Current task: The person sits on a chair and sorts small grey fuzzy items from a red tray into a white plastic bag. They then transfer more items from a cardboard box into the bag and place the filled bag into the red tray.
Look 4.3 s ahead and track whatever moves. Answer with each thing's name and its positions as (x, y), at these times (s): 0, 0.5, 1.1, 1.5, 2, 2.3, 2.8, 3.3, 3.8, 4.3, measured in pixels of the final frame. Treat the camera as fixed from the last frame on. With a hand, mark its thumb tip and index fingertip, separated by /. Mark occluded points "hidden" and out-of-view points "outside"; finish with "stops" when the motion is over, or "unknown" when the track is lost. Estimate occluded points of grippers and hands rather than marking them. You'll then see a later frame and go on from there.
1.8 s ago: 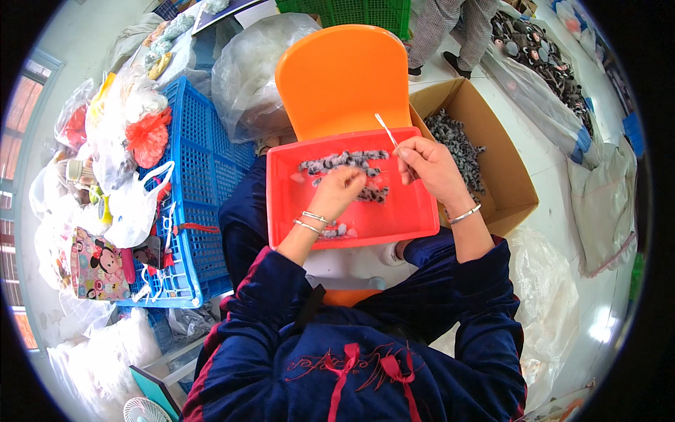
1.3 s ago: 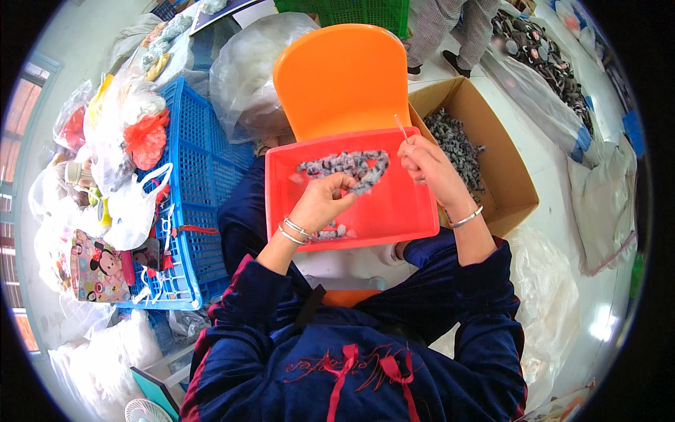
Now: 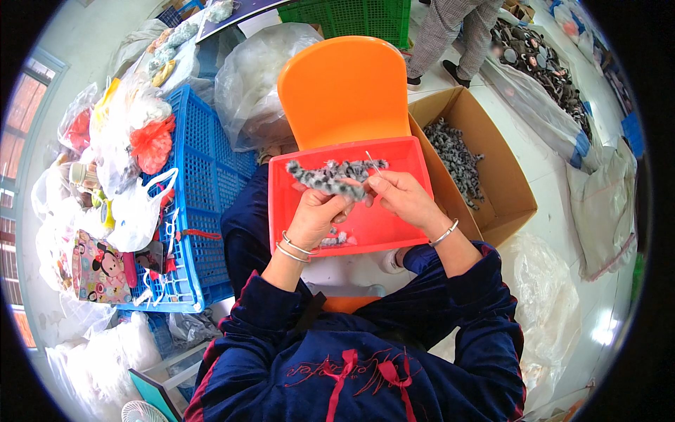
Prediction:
grey spotted fuzzy strip: (327, 185) (330, 187) (322, 175) (310, 184) (310, 196) (310, 198) (318, 197) (297, 185) (324, 190) (315, 187)
thin white stick: (373, 165) (373, 168) (370, 174) (369, 177) (362, 192) (363, 192) (365, 201) hidden hidden hidden
left hand: (349, 195)/(357, 185) (354, 192)/(360, 189) (353, 189)/(357, 194) (342, 187)/(346, 181) (341, 198)/(344, 189) (342, 199)/(344, 190) (349, 204)/(353, 197) (331, 188)/(333, 190) (358, 197)/(359, 196) (348, 190)/(350, 192)
right hand: (372, 179)/(365, 194) (361, 196)/(365, 206) (366, 195)/(368, 194) (387, 183)/(389, 185) (386, 197)/(387, 197) (387, 196)/(387, 195) (377, 204)/(380, 203) (384, 192)/(387, 194) (370, 197)/(372, 200) (379, 195)/(381, 198)

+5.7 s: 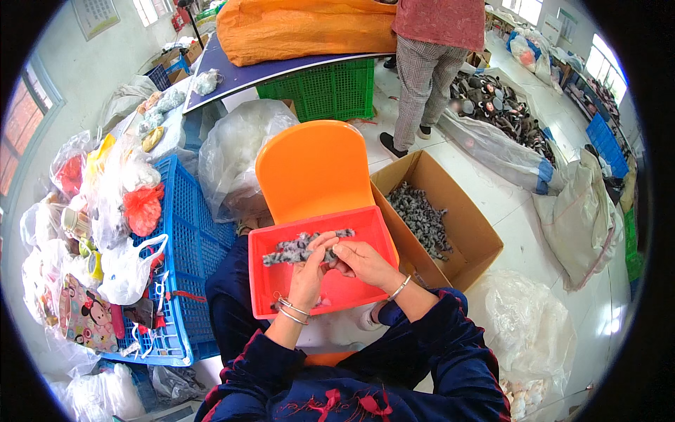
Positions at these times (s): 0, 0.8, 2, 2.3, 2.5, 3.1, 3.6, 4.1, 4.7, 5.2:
grey spotted fuzzy strip: (295, 256) (300, 255) (363, 198) (381, 195) (428, 186) hidden hidden hidden hidden hidden
bunch of grey spotted fuzzy strips: (308, 241) (308, 241) (308, 241) (308, 241) (312, 240) (312, 262) (302, 262) (299, 263) (304, 250) (313, 253)
left hand: (320, 246)/(331, 236) (327, 244)/(339, 235) (302, 301)/(301, 286) (302, 275)/(298, 272) (294, 244)/(292, 241) (314, 275)/(304, 273) (279, 248)/(282, 246) (300, 255)/(302, 259) (299, 257)/(315, 246) (313, 248)/(324, 250)
right hand: (338, 245)/(332, 264) (339, 243)/(337, 264) (394, 205)/(395, 225) (412, 193)/(414, 213) (453, 184)/(456, 204) (404, 208)/(415, 219) (332, 260)/(337, 252) (344, 254)/(344, 258) (349, 241)/(338, 237) (341, 245)/(333, 244)

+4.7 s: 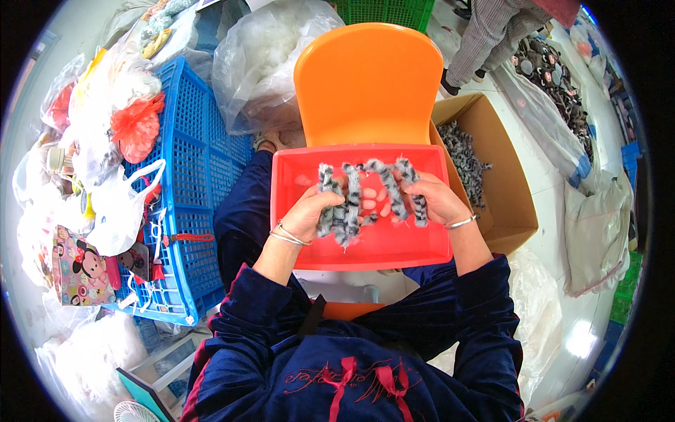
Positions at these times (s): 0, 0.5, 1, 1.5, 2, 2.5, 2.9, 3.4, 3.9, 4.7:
bunch of grey spotted fuzzy strips: (361, 198) (367, 200) (276, 206) (243, 206) (240, 206) (242, 208) (240, 210) (243, 210) (246, 212) (245, 222)
thin white string: (363, 181) (363, 181) (363, 181) (363, 181) (363, 181) (359, 191) (355, 201) (353, 201) (305, 204) (305, 204)
left hand: (341, 197)/(360, 183) (359, 187)/(369, 188) (276, 180)/(282, 178) (242, 187)/(249, 183) (240, 188)/(249, 185) (243, 190)/(252, 187) (243, 192)/(251, 190) (247, 192)/(255, 189) (252, 195)/(259, 191) (249, 196)/(261, 194)
right hand: (405, 185)/(390, 176) (391, 186)/(379, 181) (376, 201)/(374, 190) (380, 212)/(388, 214) (379, 228)/(379, 215) (362, 198)/(356, 189) (389, 176)/(388, 159) (382, 179)/(382, 162) (378, 191)/(369, 182) (348, 234)/(347, 223)

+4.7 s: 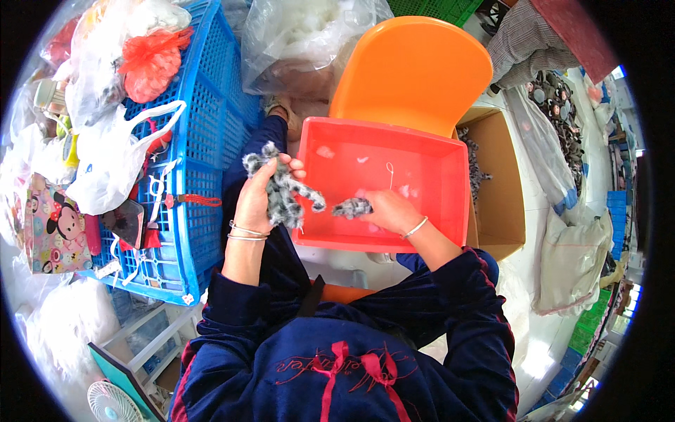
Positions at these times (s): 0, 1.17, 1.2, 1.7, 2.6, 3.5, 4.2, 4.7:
bunch of grey spotted fuzzy strips: (281, 190) (492, 153) (494, 156) (477, 171) (438, 175) (419, 177) (439, 204) (427, 213)
thin white string: (390, 176) (398, 178) (397, 178) (425, 178) hidden hidden hidden hidden
left hand: (273, 160)/(287, 160) (383, 181)/(375, 178) (387, 185)/(376, 180) (407, 172)/(400, 174) (413, 189)/(405, 189) (410, 183)/(397, 181) (408, 219)/(398, 220) (396, 233)/(385, 231)
right hand: (362, 216)/(361, 205) (478, 146)/(476, 135) (479, 147)/(477, 138) (458, 166)/(461, 152) (424, 180)/(419, 173) (418, 185)/(415, 177) (418, 215)/(416, 205) (409, 224)/(406, 217)

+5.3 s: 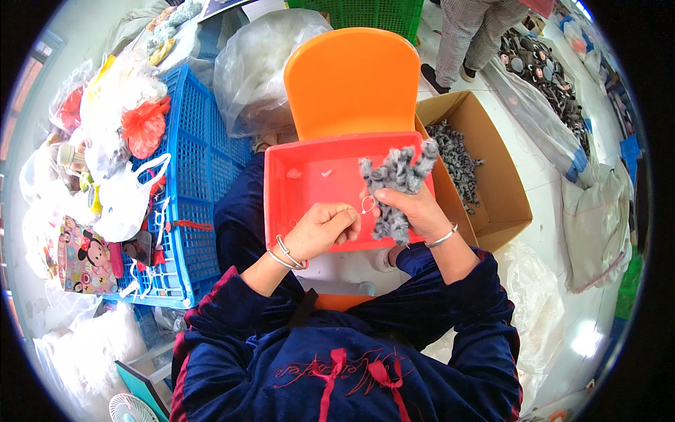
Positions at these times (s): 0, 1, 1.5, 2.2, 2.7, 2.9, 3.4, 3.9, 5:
bunch of grey spotted fuzzy strips: (397, 187) (390, 193) (389, 200) (381, 207) (379, 185) (372, 195) (371, 207) (375, 206) (372, 213)
white plastic bag with handles: (125, 203) (125, 203) (125, 203) (125, 203) (125, 203) (125, 203) (128, 195) (109, 204) (204, 171)
left hand: (352, 212)/(354, 232) (351, 210)/(358, 213) (355, 218)/(352, 211) (343, 223)/(338, 227) (295, 155)/(293, 138) (173, 118)/(172, 116) (130, 204)/(130, 208) (107, 220)/(108, 224) (169, 181)/(187, 164)
right hand: (378, 193)/(372, 184) (370, 205)/(369, 197) (371, 214)/(369, 201) (360, 218)/(357, 205) (372, 190)/(372, 172) (375, 205)/(375, 175) (373, 199)/(377, 176) (378, 195)/(382, 177) (351, 210)/(333, 158)

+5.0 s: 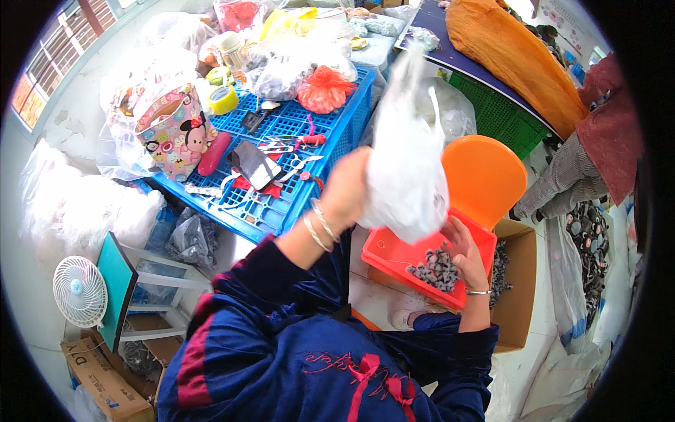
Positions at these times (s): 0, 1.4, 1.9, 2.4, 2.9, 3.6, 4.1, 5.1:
white plastic bag with handles: (407, 169) (430, 201) (451, 225) (462, 254) (520, 236) (555, 249) (562, 261) (546, 202)
left hand: (370, 151)/(389, 153) (419, 238)/(422, 236) (397, 235)/(392, 243) (414, 206)/(426, 178) (467, 205)/(474, 180) (542, 248)/(539, 258) (553, 265)/(544, 268) (557, 166)/(554, 166)
right hand: (454, 256)/(451, 219) (459, 250)/(474, 232) (499, 287)/(496, 265) (483, 284)/(490, 271) (525, 282)/(535, 272) (557, 296)/(561, 289) (526, 282)/(528, 273) (475, 313)/(488, 307)

